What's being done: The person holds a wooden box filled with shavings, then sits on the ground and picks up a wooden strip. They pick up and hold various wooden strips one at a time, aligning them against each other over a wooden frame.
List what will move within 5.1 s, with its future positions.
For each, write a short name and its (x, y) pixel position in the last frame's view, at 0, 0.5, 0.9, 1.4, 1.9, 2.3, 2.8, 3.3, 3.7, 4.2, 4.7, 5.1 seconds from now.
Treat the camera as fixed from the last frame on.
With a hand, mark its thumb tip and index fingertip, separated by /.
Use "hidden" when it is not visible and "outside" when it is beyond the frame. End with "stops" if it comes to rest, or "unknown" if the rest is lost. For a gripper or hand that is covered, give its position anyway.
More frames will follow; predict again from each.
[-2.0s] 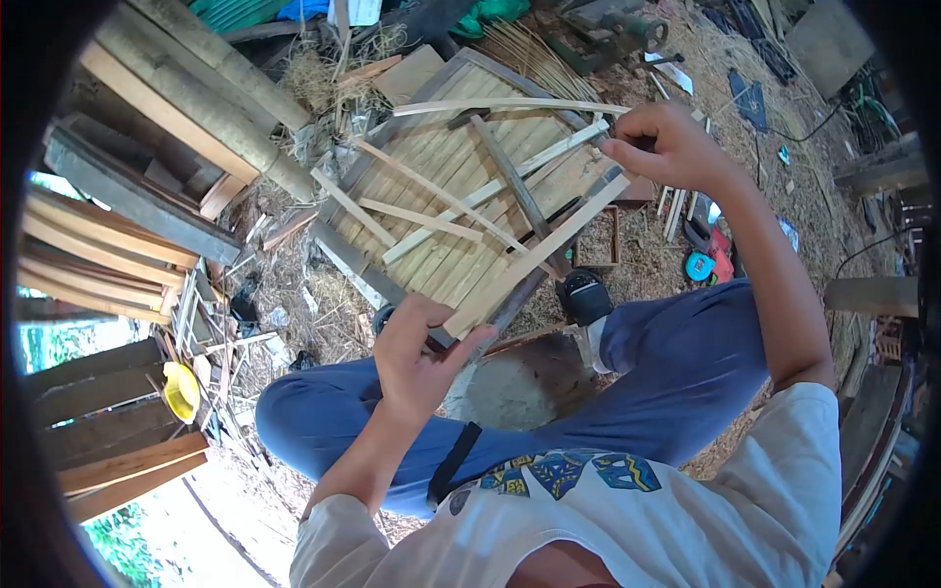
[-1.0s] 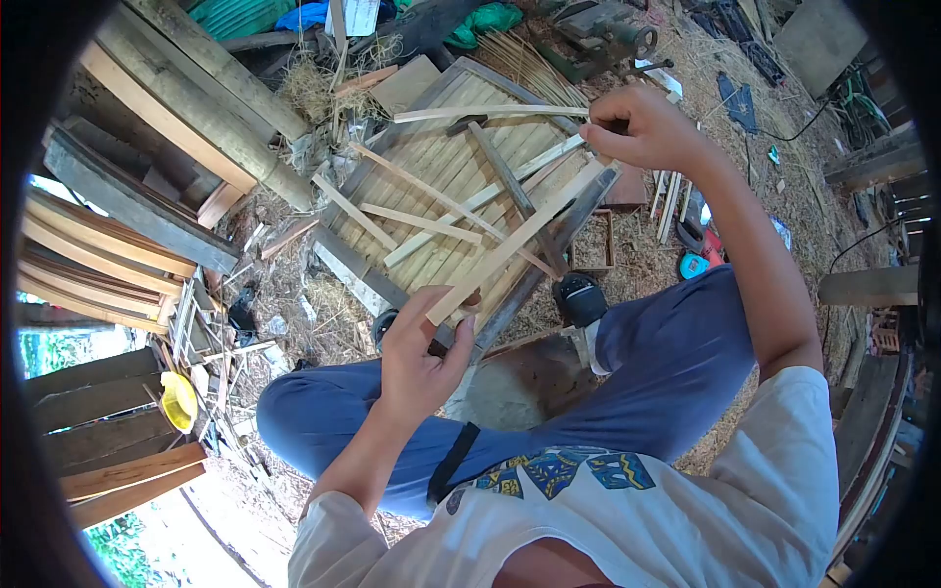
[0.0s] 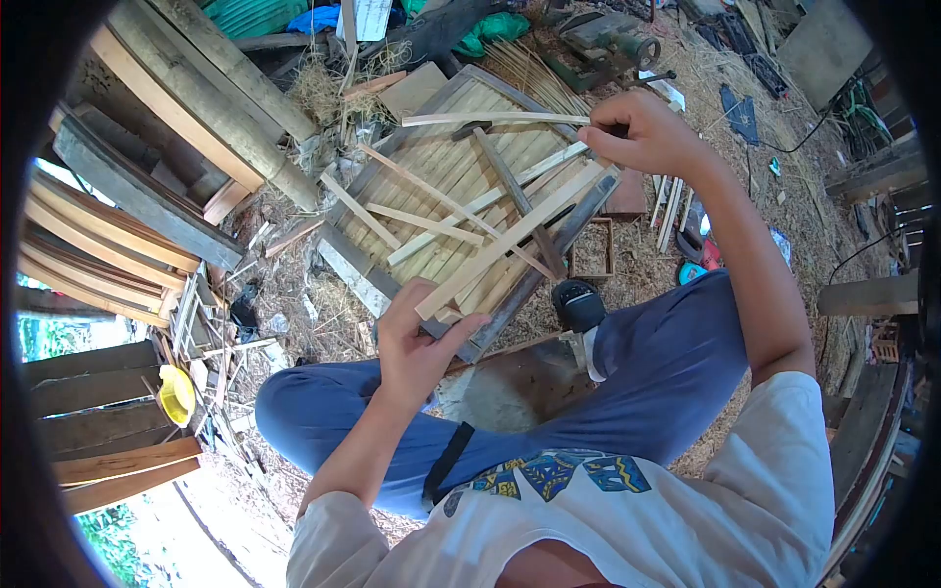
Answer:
wooden strip with drilled holes: (448, 313) (492, 272) (462, 286) (434, 303) (444, 305) (447, 307) (449, 307) (450, 307) (452, 307) (452, 310) (452, 309) (460, 317)
left hand: (482, 320)/(461, 296) (470, 310)/(467, 291) (406, 328)/(418, 287) (427, 307)/(413, 285) (462, 316)/(436, 295) (464, 315)/(436, 296) (454, 314)/(438, 293) (449, 306)/(443, 286) (444, 317)/(463, 294) (436, 322)/(460, 295) (443, 320)/(461, 293) (458, 314)/(455, 293)

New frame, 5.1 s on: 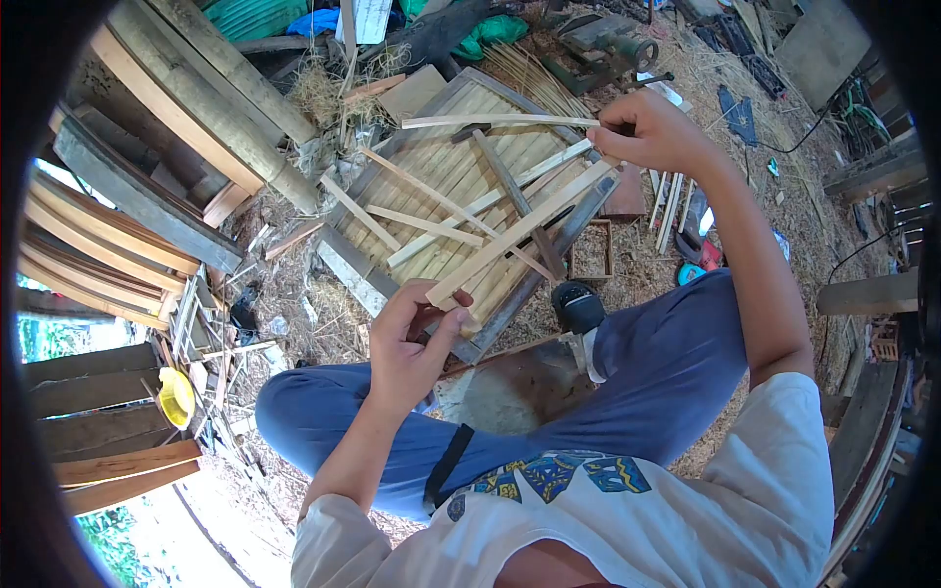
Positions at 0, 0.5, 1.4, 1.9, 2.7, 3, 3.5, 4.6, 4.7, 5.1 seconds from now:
long flat pale wooden strip: (518, 231) (517, 230) (473, 166) (490, 197) (509, 206) (510, 220) (524, 247) (531, 262) stops
wooden strip with drilled holes: (460, 318) (427, 305) (397, 315) (411, 310) (417, 288) (428, 293) (451, 316) hidden hidden hidden
left hand: (458, 315)/(455, 294) (373, 269)/(373, 252) (432, 287)/(441, 278) (438, 276)/(451, 273) (421, 283)/(430, 262) (411, 282)/(433, 268) (423, 315)/(481, 301) (462, 333)/(475, 330) (461, 341)/(480, 333) (465, 342)/(476, 333)
right hand: (595, 135)/(623, 148) (590, 136)/(613, 147) (581, 156)/(600, 127) (587, 153)/(609, 138) (608, 181)/(637, 164) (604, 183)/(629, 163) (608, 179)/(636, 163) (602, 177)/(624, 154) stops

